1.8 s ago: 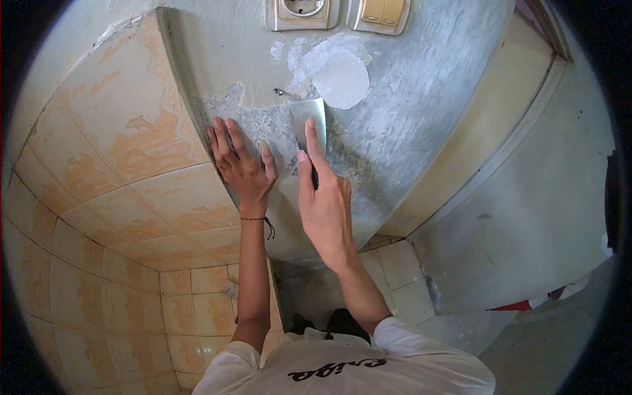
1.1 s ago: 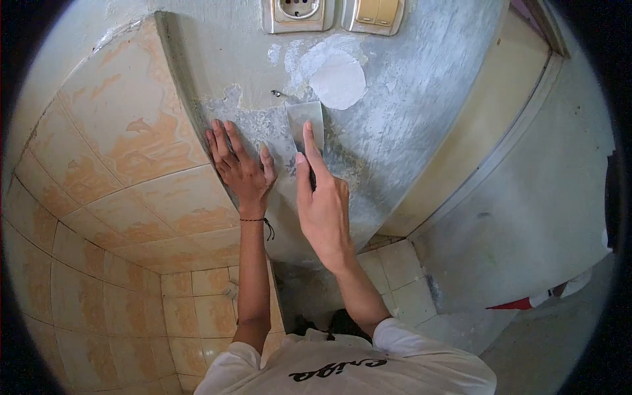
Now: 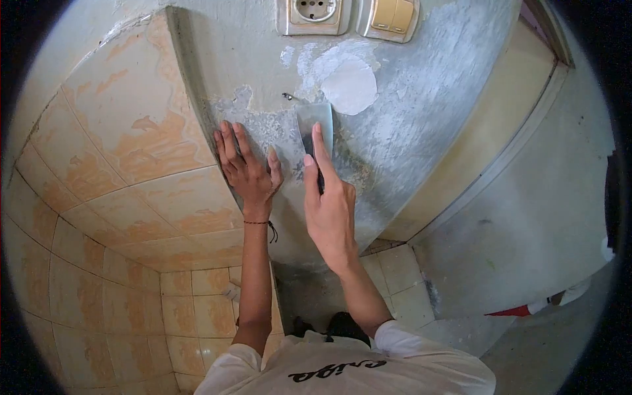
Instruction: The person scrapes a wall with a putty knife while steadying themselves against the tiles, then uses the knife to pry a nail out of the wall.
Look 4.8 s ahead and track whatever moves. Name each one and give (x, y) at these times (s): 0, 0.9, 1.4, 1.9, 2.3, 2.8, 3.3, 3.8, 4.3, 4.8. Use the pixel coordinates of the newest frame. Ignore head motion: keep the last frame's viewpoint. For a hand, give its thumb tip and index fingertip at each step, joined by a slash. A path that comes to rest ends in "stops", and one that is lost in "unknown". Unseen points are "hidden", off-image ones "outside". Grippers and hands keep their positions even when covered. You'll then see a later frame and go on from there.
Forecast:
putty knife with black and yellow handle: (318, 155) (310, 158) (310, 157) (313, 160) (313, 160) (311, 162) (312, 163) (305, 166) (318, 162) (309, 175)
right hand: (310, 163)/(321, 126) (303, 166)/(314, 128) (306, 167)/(315, 129) (305, 166)/(315, 130) (307, 167)/(318, 129) (304, 169)/(315, 131) (303, 168)/(314, 132) (298, 172)/(309, 136) (311, 167)/(321, 130) (315, 182)/(311, 156)

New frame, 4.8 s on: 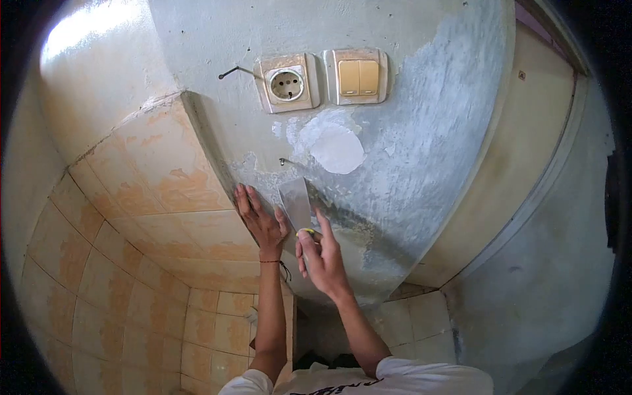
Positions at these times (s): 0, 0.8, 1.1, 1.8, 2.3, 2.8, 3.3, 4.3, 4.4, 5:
right hand: (306, 232)/(309, 209) (332, 231)/(316, 212) (327, 224)/(311, 206) (322, 224)/(311, 202) (322, 224)/(307, 204) (324, 223)/(307, 204) (323, 223)/(309, 202) (319, 223)/(306, 204) (322, 225)/(308, 205) (325, 225)/(310, 204)

